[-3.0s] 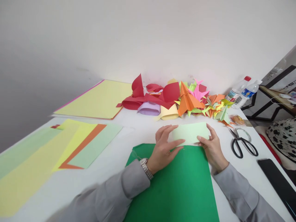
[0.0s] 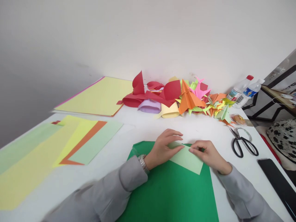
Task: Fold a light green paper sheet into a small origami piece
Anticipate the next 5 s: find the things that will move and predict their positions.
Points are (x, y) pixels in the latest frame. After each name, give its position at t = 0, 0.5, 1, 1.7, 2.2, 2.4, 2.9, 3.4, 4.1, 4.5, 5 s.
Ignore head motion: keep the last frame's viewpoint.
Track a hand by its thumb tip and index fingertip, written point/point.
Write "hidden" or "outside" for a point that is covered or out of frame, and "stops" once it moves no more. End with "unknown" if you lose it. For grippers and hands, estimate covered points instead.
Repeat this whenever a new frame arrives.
light green paper sheet: (187, 158) (186, 143) (185, 141) (188, 138) (191, 136) (187, 137) (187, 135) (185, 136) (190, 133) (187, 126) (198, 119)
left hand: (183, 145)/(184, 142) (182, 148)/(187, 151) (183, 154)/(189, 154) (178, 145)/(181, 148) (188, 148)/(187, 149) (186, 143)/(187, 143) (186, 145)/(184, 146) (187, 147)/(181, 148) (183, 139)/(183, 143) (177, 132)/(175, 136) (171, 122)/(172, 121)
right hand: (189, 150)/(188, 153) (192, 152)/(187, 150) (191, 153)/(187, 152) (196, 146)/(193, 145) (200, 146)/(195, 142) (195, 150)/(190, 147) (190, 146)/(191, 145) (188, 148)/(189, 142) (193, 141)/(196, 146) (199, 135)/(196, 138) (208, 131)/(204, 134)

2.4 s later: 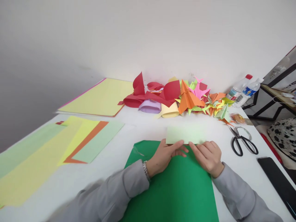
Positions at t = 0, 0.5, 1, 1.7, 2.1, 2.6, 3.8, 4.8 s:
light green paper sheet: (186, 136) (186, 134) (185, 135) (189, 132) (186, 125) (197, 118) (188, 152) (186, 152)
left hand: (185, 142)/(186, 141) (185, 144)/(183, 145) (186, 146)/(181, 147) (182, 138)/(182, 142) (177, 131)/(175, 135) (170, 121)/(171, 120) (191, 138)/(183, 143) (191, 135)/(191, 140)
right hand: (194, 149)/(189, 145) (189, 145)/(190, 143) (187, 146)/(189, 141) (192, 140)/(196, 145) (198, 133)/(195, 137) (207, 130)/(204, 133) (190, 136)/(192, 130) (192, 131)/(192, 134)

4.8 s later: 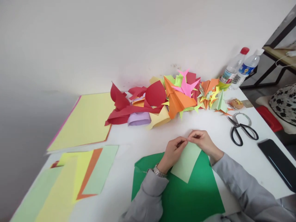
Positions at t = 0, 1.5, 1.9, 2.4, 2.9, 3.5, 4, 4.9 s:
light green paper sheet: (186, 162) (191, 142) (192, 145) (183, 148) (185, 143) (188, 140) (183, 132) (184, 131)
left hand: (188, 142)/(189, 145) (179, 142)/(173, 148) (177, 140)/(173, 149) (182, 143)/(179, 147) (179, 141)/(179, 144) (178, 143)/(177, 130) (177, 140)/(178, 138) (180, 141)/(182, 140)
right hand: (188, 139)/(189, 140) (198, 124)/(199, 125) (198, 126)/(199, 127) (200, 125)/(196, 127) (188, 140)/(186, 141) (190, 137)/(187, 136) (189, 142)/(188, 129) (186, 141)/(188, 138)

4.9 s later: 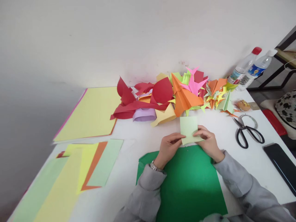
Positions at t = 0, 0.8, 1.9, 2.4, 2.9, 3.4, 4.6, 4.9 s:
light green paper sheet: (190, 130) (190, 132) (190, 131) (190, 133) (190, 139) (188, 147) (190, 150) (189, 150)
left hand: (186, 140)/(187, 138) (183, 141)/(187, 138) (187, 140)/(186, 143) (185, 137)/(182, 135) (186, 138)/(187, 138) (186, 139)/(188, 140) (189, 141)/(191, 145) (189, 141)/(191, 144)
right hand: (192, 139)/(194, 137) (191, 144)/(191, 137) (193, 135)/(196, 138) (193, 135)/(200, 135) (194, 135)/(196, 136) (190, 140)/(191, 139) stops

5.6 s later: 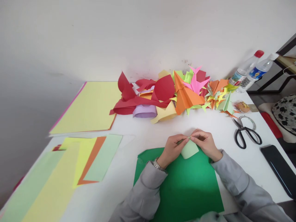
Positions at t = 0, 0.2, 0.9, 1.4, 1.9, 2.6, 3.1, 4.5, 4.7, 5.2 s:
light green paper sheet: (190, 149) (190, 149) (185, 144) (185, 144) (185, 144) (185, 144) (186, 143) (189, 142) (189, 142) (190, 139)
left hand: (190, 139)/(191, 144) (190, 140)/(191, 144) (187, 137)/(185, 137) (187, 138)/(185, 137) (187, 138)/(186, 138) (187, 138)/(184, 139) (184, 135)/(185, 138) (184, 134)/(180, 143) (184, 134)/(176, 143) (185, 134)/(177, 145)
right hand: (191, 138)/(191, 139) (191, 138)/(191, 139) (191, 139)/(191, 139) (191, 139)/(192, 139) (191, 139)/(191, 138) (191, 139)/(193, 140) (192, 137)/(194, 138) (194, 134)/(196, 136) (194, 134)/(196, 135) (196, 132)/(198, 134)

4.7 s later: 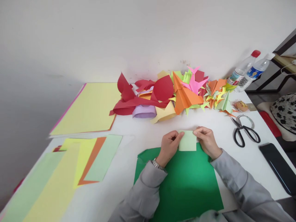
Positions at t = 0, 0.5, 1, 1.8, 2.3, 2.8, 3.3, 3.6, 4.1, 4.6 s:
light green paper sheet: (188, 141) (189, 138) (189, 136) (188, 136) (188, 136) (188, 136) (187, 134) (183, 136) (189, 147) (187, 147)
left hand: (183, 133)/(176, 142) (184, 133)/(177, 144) (185, 135)/(178, 143) (183, 135)/(174, 143) (183, 134)/(174, 143) (185, 135)/(178, 146) (184, 136)/(174, 146) (178, 130)/(177, 135) (188, 138)/(185, 142) (188, 138)/(186, 142)
right hand: (193, 133)/(195, 135) (195, 132)/(196, 133) (196, 130)/(198, 132) (196, 130)/(197, 131) (195, 131)/(195, 130) (196, 130)/(196, 130) (196, 129)/(196, 130) (191, 137)/(192, 137) (190, 135)/(191, 138) (188, 137)/(188, 140)

